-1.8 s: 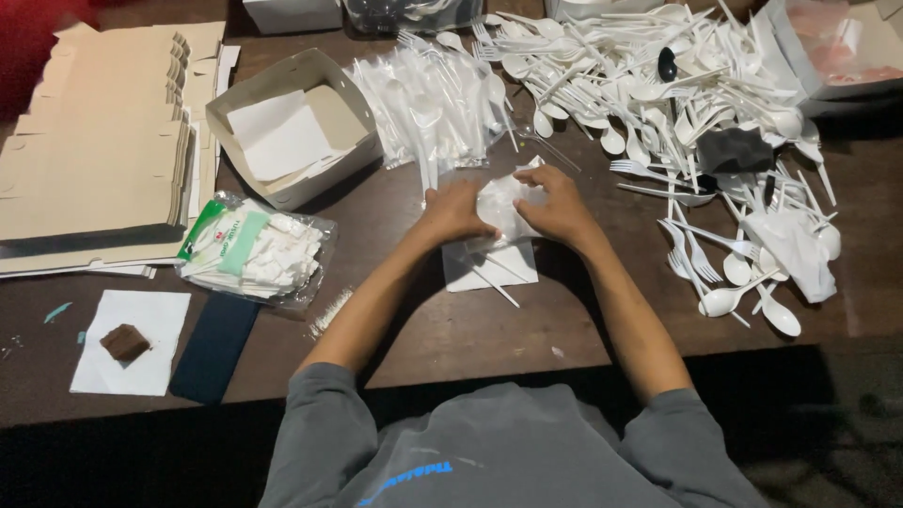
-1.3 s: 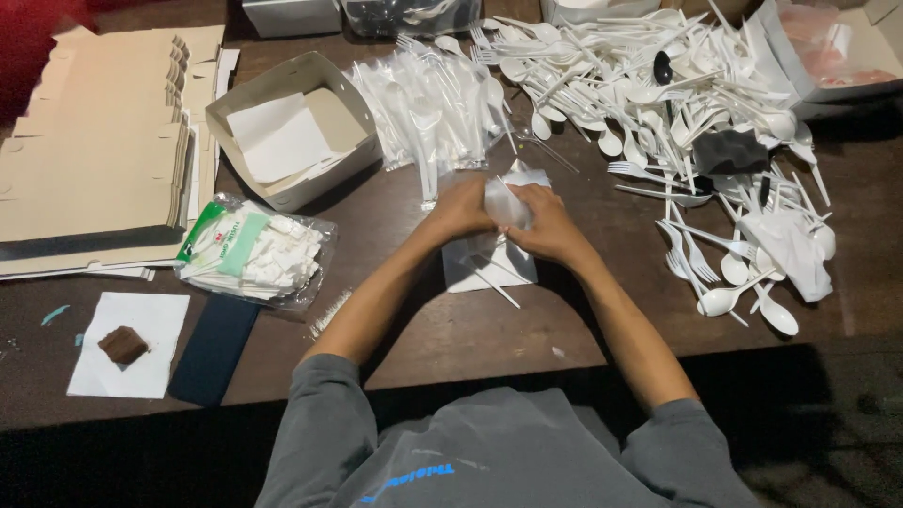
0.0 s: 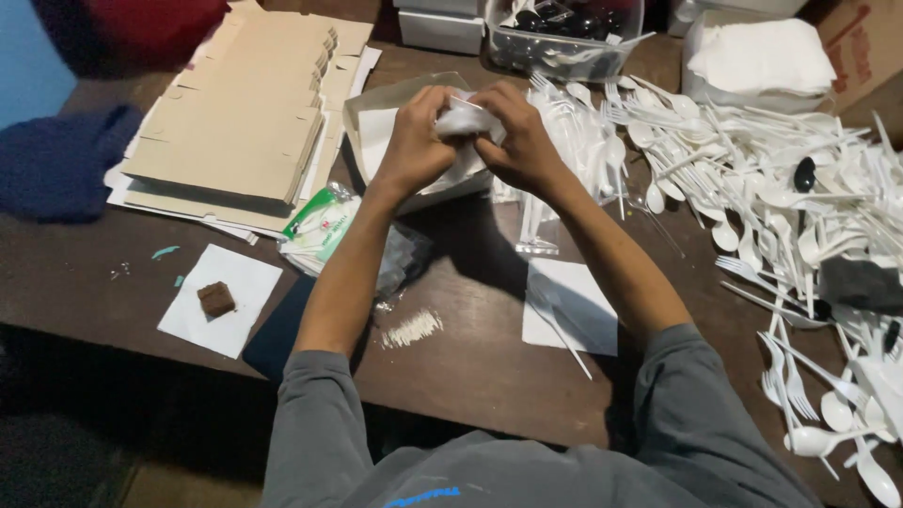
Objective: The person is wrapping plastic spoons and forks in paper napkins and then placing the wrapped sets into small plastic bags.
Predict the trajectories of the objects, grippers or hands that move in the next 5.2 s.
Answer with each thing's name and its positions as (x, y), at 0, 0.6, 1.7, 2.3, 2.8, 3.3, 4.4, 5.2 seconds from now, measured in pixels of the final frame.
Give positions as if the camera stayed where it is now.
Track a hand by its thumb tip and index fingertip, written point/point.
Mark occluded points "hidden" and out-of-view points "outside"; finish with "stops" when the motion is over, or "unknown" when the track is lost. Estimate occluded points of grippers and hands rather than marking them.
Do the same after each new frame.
bunch of clear plastic bags: (463, 124) (431, 141) (430, 153) stops
white paper napkin: (570, 306) (570, 306) (570, 306) (570, 306) (564, 297) (567, 287) (573, 281) (578, 285)
white plastic fork: (559, 333) (559, 333) (559, 333) (559, 333) (563, 305) (560, 286) (564, 280) (573, 284)
white plastic spoon: (566, 317) (566, 317) (566, 317) (539, 302) (557, 291) (553, 276) (556, 271) (566, 278)
left hand: (449, 137)/(461, 113) (434, 154)/(421, 132) (545, 229)/(543, 223) (553, 284)/(559, 271) (547, 271)/(554, 260) (552, 266)/(553, 256) (559, 260)/(556, 253) (571, 278)/(568, 259)
right hand: (482, 137)/(469, 107) (444, 149)/(428, 125) (594, 223)/(592, 216) (553, 330)/(572, 307) (579, 310)/(590, 308) (585, 298)/(583, 289) (584, 289)/(583, 283) (608, 262)/(625, 253)

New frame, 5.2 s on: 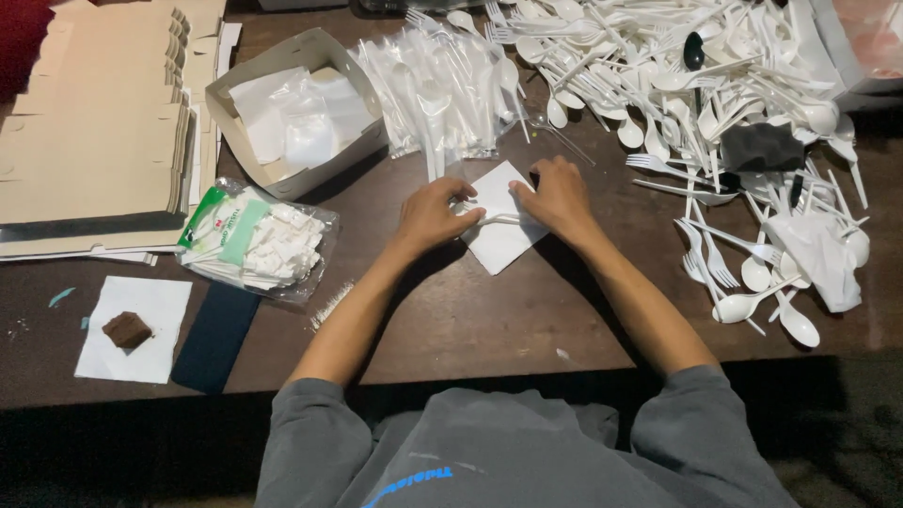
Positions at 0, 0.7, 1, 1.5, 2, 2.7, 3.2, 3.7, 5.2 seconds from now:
white paper napkin: (501, 217) (502, 217) (499, 225) (492, 231) (494, 236) stops
left hand: (480, 211)/(475, 193) (486, 230)/(486, 220) (481, 230)/(479, 224) (468, 221)/(462, 210) (489, 221)/(483, 218) (489, 228)/(486, 209) (490, 220)/(488, 207) (488, 224)/(491, 211) (486, 247)/(488, 224)
right hand: (518, 186)/(534, 174) (516, 191)/(520, 142) (514, 200)/(511, 190) (507, 224)/(509, 222) (506, 244)/(506, 239) (508, 219)/(511, 214) (505, 219)/(505, 215) (505, 226)/(510, 220) (502, 236)/(506, 229)

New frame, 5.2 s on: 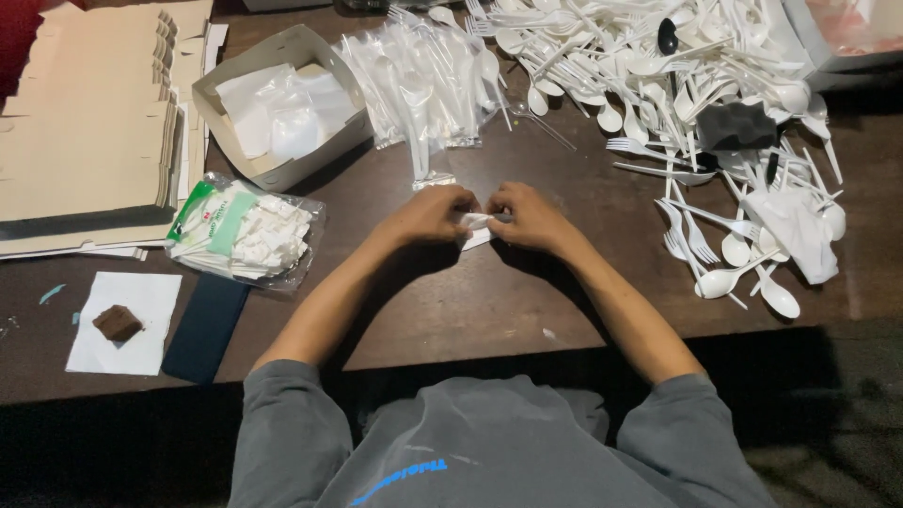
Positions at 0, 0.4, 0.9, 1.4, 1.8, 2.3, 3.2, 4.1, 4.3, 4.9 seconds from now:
white paper napkin: (477, 227) (481, 221) (477, 227) (476, 209) (475, 153) (469, 163) (504, 190) (510, 210) stops
white plastic spoon: hidden hidden hidden hidden (455, 145) (444, 147) (483, 170) hidden hidden hidden
left hand: (472, 235)/(474, 212) (470, 222)/(473, 214) (473, 248)/(471, 220) (473, 225)/(476, 190) (489, 169)/(463, 130) (473, 154)/(459, 148) (505, 179)/(489, 159) (428, 120)/(428, 119) (344, 120)/(347, 117) (344, 155)/(345, 150)
right hand: (488, 223)/(491, 217) (493, 223)/(496, 215) (489, 226)/(493, 217) (492, 216)/(496, 212) (495, 170)/(495, 166) (483, 178)/(479, 178) (513, 206)/(519, 199) (530, 177)/(529, 170) (491, 136)/(487, 135) (316, 115)/(327, 100)

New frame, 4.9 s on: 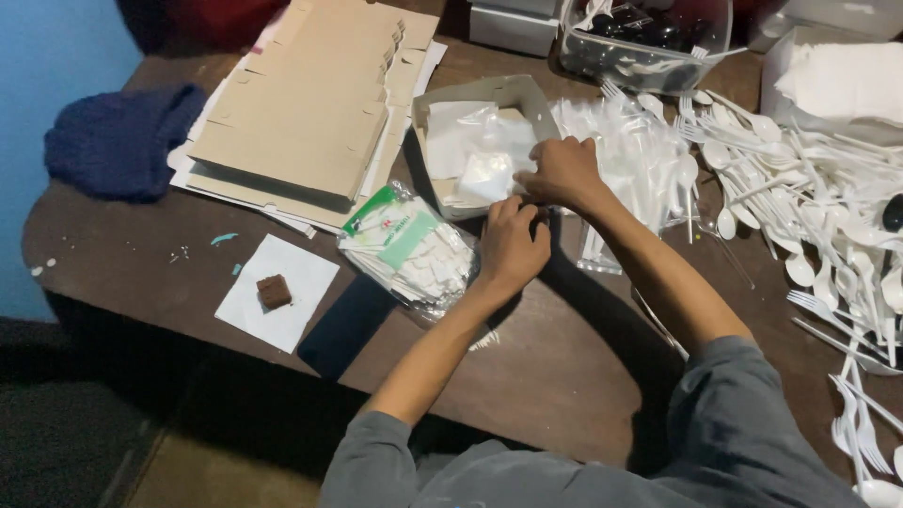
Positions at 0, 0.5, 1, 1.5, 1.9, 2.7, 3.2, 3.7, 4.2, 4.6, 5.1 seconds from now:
white paper napkin: (660, 327) (660, 327) (660, 327) (660, 327) (660, 327) (660, 327) (660, 327) (660, 327) (670, 324) (663, 321) (868, 235)
small clear plastic bag: (519, 158) (524, 150) (600, 163) (705, 243) (706, 249) (709, 243) (717, 237) (690, 252) (695, 248) (705, 251) (733, 247)
left hand: (540, 225)/(537, 218) (533, 213)/(534, 213) (548, 187)/(548, 171) (724, 222)/(729, 155) (746, 214)/(736, 215) (745, 236)/(746, 190) (743, 254)/(725, 221) (725, 214)/(720, 213) (729, 216)/(726, 213) (738, 226)/(736, 219) (745, 240)/(743, 214)
right hand: (521, 175)/(532, 162) (539, 151)/(536, 141) (647, 120)/(656, 98) (752, 216)/(810, 179) (758, 219)/(816, 183) (765, 211)/(774, 214) (781, 217)/(784, 218) (736, 250)/(729, 255) (674, 328)/(697, 329) (661, 318)/(671, 316) (886, 252)/outside

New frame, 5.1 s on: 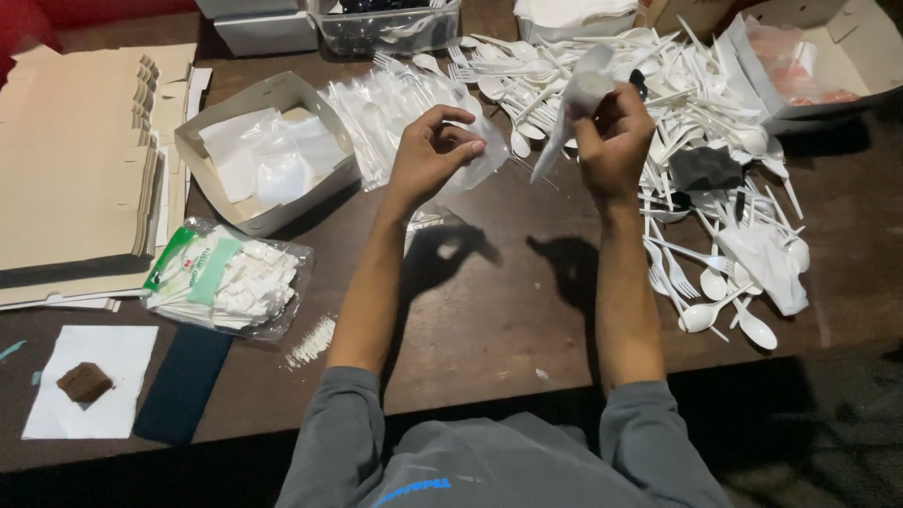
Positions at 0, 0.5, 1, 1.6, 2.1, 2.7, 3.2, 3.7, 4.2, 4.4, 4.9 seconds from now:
white paper napkin: (573, 106) (579, 73) (595, 76) (564, 86) (551, 86) (495, 134) (497, 137) (489, 149) (469, 187) (455, 196) (433, 285)
white plastic spoon: (588, 87) (618, 51) (635, 56) (608, 67) (598, 60) (508, 94) hidden hidden hidden hidden hidden
small clear plastic bag: (478, 157) (482, 160) (479, 161) (471, 167) (462, 179) (475, 177) (481, 152) (482, 164) (467, 187) (455, 197) (429, 288)
left hand: (483, 146)/(473, 124) (485, 150)/(482, 131) (483, 150)/(480, 130) (479, 141)/(477, 134) (472, 138)/(480, 140) (476, 130)/(485, 127) (499, 171)/(488, 136) (496, 169)/(488, 150) (493, 171)/(491, 149) (485, 172)/(482, 156) (452, 254)/(433, 235)
right hand: (572, 114)/(581, 99) (581, 69)/(597, 69) (598, 74)/(619, 63) (574, 83)/(598, 69) (563, 79)/(582, 70) (498, 111)/(509, 104) (510, 132)/(510, 117) (508, 121)/(515, 123) (503, 134)/(495, 123) (480, 145)/(482, 129) (437, 230)/(442, 227)

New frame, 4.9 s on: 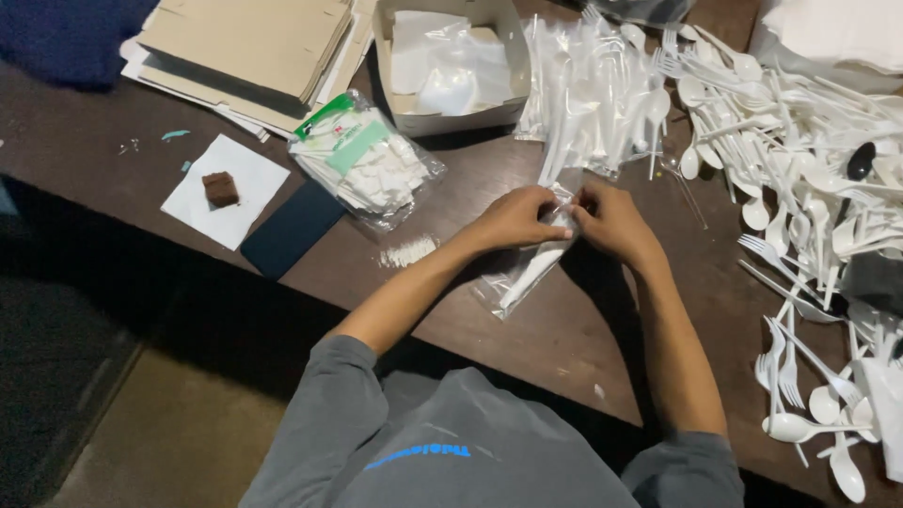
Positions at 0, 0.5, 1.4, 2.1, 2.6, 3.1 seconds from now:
white paper napkin: (540, 258) (540, 257) (540, 257) (540, 257) (549, 263) (584, 236)
small clear plastic bag: (531, 258) (527, 264) (527, 264) (527, 264) (535, 266) (569, 239)
paper-wrapped toothpick: hidden hidden (399, 188) (607, 170) (647, 192) (681, 195)
left hand: (574, 238)/(560, 211) (497, 120)/(496, 103) (363, 137)/(356, 125) (431, 73)/(433, 71) (559, 230)/(548, 223) (613, 200)/(612, 195)
right hand: (570, 208)/(574, 208) (499, 180)/(502, 173) (400, 192)/(400, 191) (645, 152)/(643, 152) (669, 188)/(674, 165) (716, 194)/(726, 174)

